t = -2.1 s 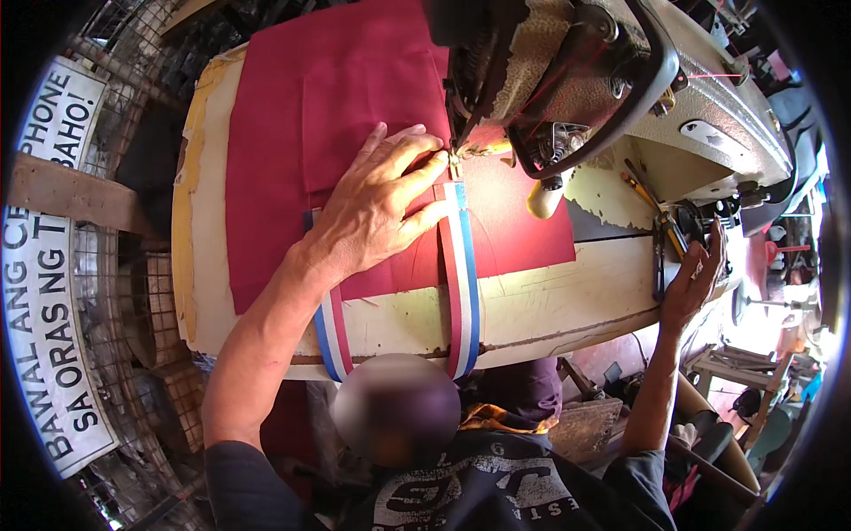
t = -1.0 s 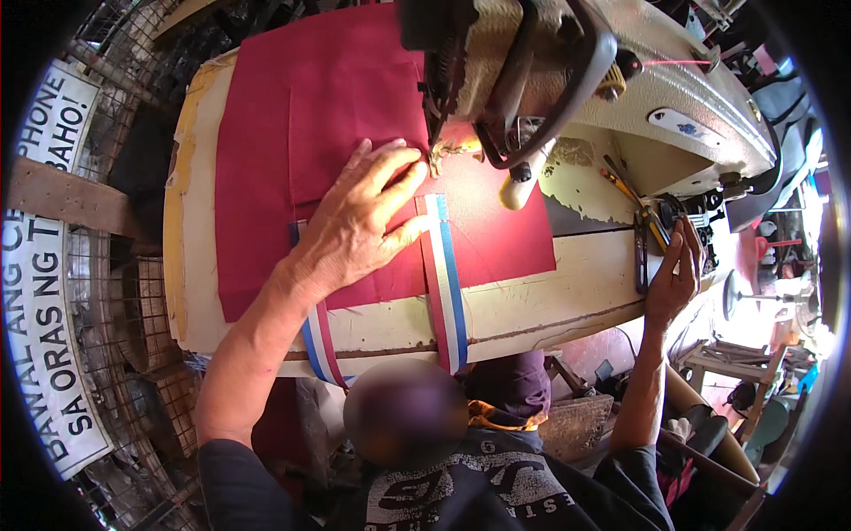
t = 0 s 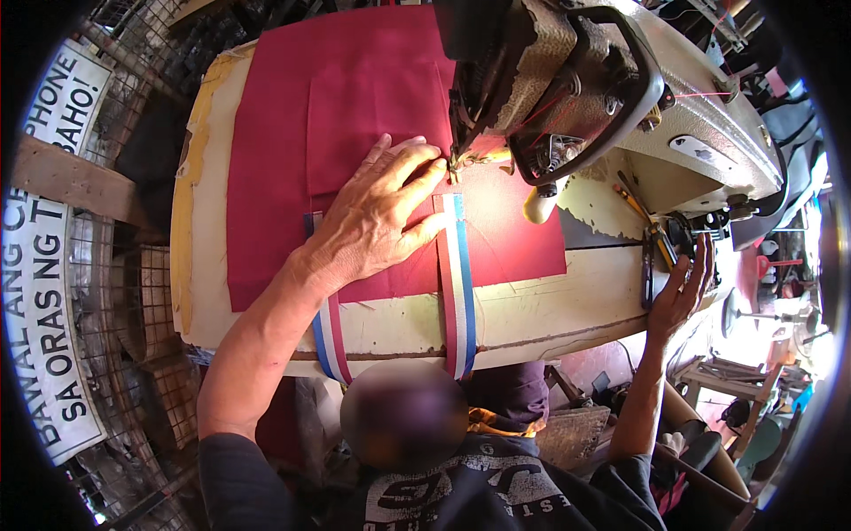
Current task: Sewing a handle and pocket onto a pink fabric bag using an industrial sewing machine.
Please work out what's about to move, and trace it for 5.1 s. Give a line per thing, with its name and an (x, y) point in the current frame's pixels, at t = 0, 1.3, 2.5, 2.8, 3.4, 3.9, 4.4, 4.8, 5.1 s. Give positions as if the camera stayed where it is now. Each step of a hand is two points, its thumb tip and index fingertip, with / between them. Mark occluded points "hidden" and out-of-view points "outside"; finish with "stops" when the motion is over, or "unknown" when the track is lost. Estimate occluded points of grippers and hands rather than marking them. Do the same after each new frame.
pink bag panel with pocket and striped handle: (375, 153) (372, 155) (380, 153) (372, 151) (332, 215) (344, 208) (339, 212) (341, 214) (347, 212)
dark thread snips: (648, 271) (648, 271) (648, 271) (648, 271) (648, 271) (652, 263) (478, 293) (433, 284) (572, 255)
black sewing machine handwheel: hidden hidden (774, 169) (773, 175) (766, 174) (781, 203) stops
left hand: (444, 216)/(439, 167) (443, 215)/(437, 162) (457, 191)/(440, 121) (472, 208)/(450, 129) (433, 306)/(415, 227) (434, 220)/(427, 219) (436, 228)/(423, 225) (434, 229)/(424, 220) (485, 291)/(462, 246)
right hand: (688, 258)/(703, 235) (684, 256)/(685, 238) (768, 170)/(772, 151) (764, 197)/(770, 180) (773, 187)/(765, 179) (649, 258)/(649, 237) (481, 288)/(484, 257) (437, 280)/(449, 263) (559, 253)/(567, 237)

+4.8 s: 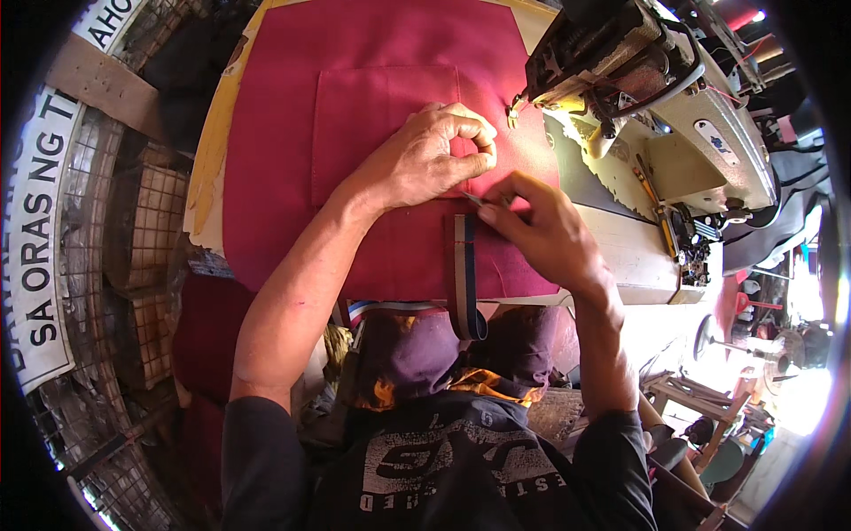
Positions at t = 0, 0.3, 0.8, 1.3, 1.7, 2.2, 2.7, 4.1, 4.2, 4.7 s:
pink bag panel with pocket and striped handle: (386, 143) (395, 141) (339, 114) (316, 115) (354, 135) (343, 149) (351, 147) (372, 156) stops
dark thread snips: (492, 206) (610, 208) (597, 226) (439, 165) (571, 263) (420, 280) (288, 235) hidden hidden hidden
left hand: (492, 162)/(481, 154) (526, 229)/(514, 182) (394, 163)/(395, 151) (325, 140)/(337, 120) (509, 217)/(484, 185) (287, 225)/(277, 211) (273, 240)/(268, 234) (196, 281)/(195, 261) (181, 268)/(183, 247) (197, 284)/(181, 258)
right hand: (487, 209)/(495, 199) (590, 211)/(596, 202) (562, 214)/(573, 196) (430, 170)/(444, 164) (552, 250)/(568, 230) (421, 272)/(431, 237) (315, 233)/(307, 216) (609, 216)/(618, 199) (610, 214)/(622, 199) (609, 223)/(616, 209)

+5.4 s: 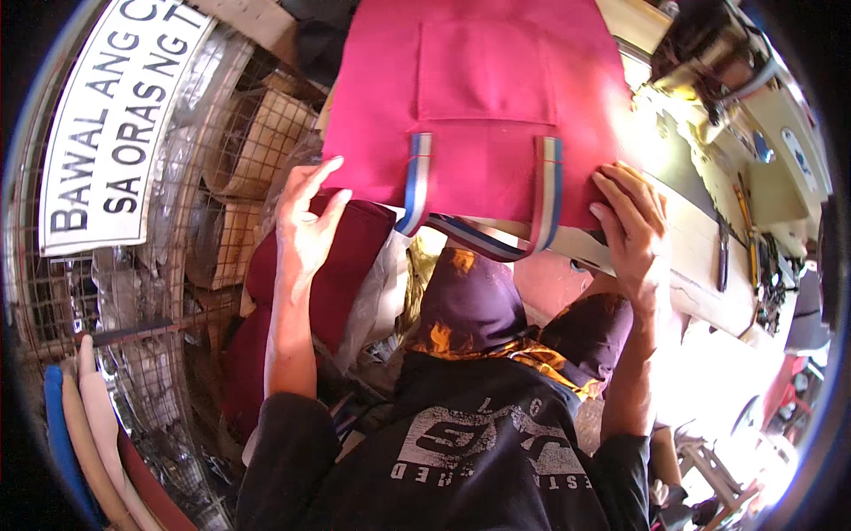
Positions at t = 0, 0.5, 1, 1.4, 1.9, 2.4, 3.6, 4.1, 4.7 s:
pink bag panel with pocket and striped handle: (481, 96) (474, 102) (460, 105) (465, 127) (322, 246) hidden hidden hidden hidden
plain pink fabric panel: (339, 259) (339, 259) (339, 259) (339, 259) (339, 259) (339, 259) (306, 235) (313, 263) (297, 102)
left hand: (348, 193)/(342, 157) (344, 194)/(345, 173) (367, 225)/(346, 198) (410, 204)/(417, 200) (200, 280)/(191, 253) (226, 425)/(194, 407) (365, 238)/(371, 224) (310, 243)/(311, 233) (268, 219)/(257, 199)
right hand: (601, 208)/(606, 177) (598, 211)/(604, 188) (588, 213)/(596, 201) (588, 245)/(592, 234) (630, 166)/(627, 147) (649, 161)/(645, 144) (617, 182)/(610, 165) (718, 253)/(725, 239) (635, 255)/(639, 213)

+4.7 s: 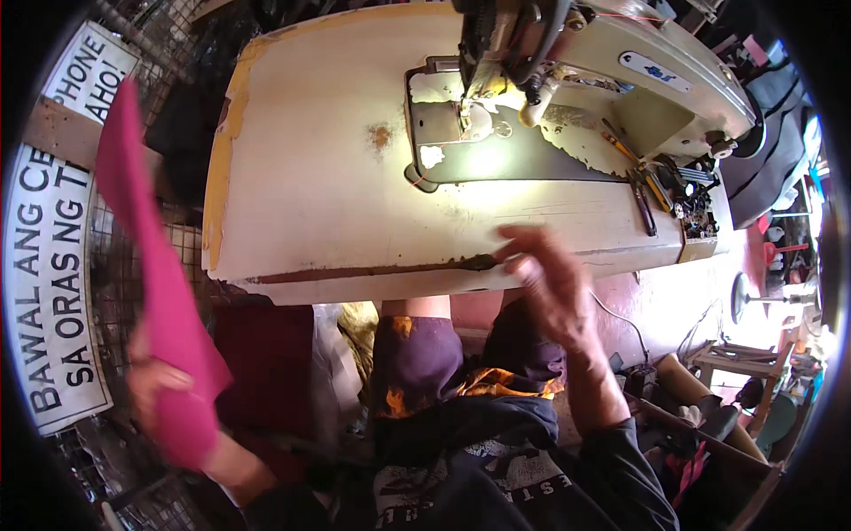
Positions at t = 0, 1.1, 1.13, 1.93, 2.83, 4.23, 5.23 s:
plain pink fabric panel: (160, 285) (530, 166) (529, 166) (515, 184) (406, 159) (398, 181) (363, 201)
left hand: (191, 374)/(176, 361) (464, 193)/(461, 142) (466, 198)/(462, 148) (374, 211)/(353, 155) (322, 137)/(304, 97) (261, 126)/(246, 97) (207, 180)/(199, 178)
right hand: (516, 265)/(506, 222) (459, 340)/(451, 329) (459, 340)/(451, 329) (569, 285)/(620, 232) (531, 184)/(528, 162) (505, 167)/(498, 146) (492, 156)/(490, 142)

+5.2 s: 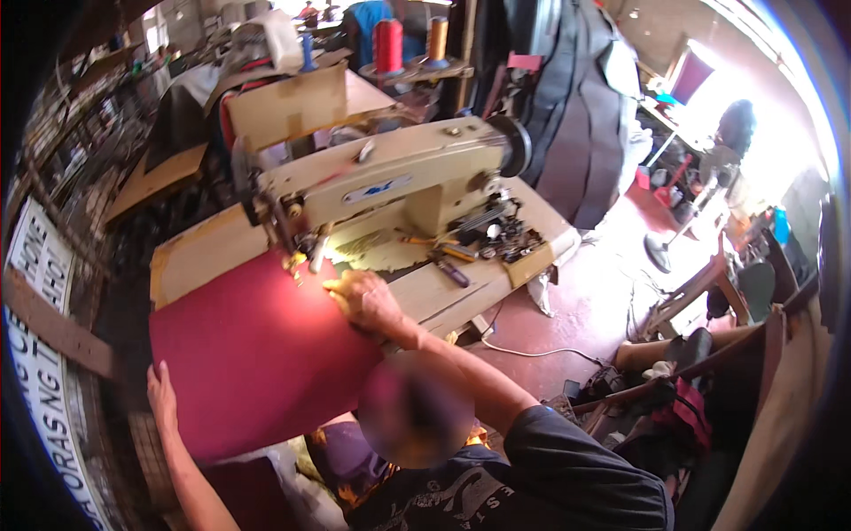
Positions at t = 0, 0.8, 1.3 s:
right hand: (335, 294)/(331, 285) (343, 290)/(338, 281) (352, 287)/(344, 279)

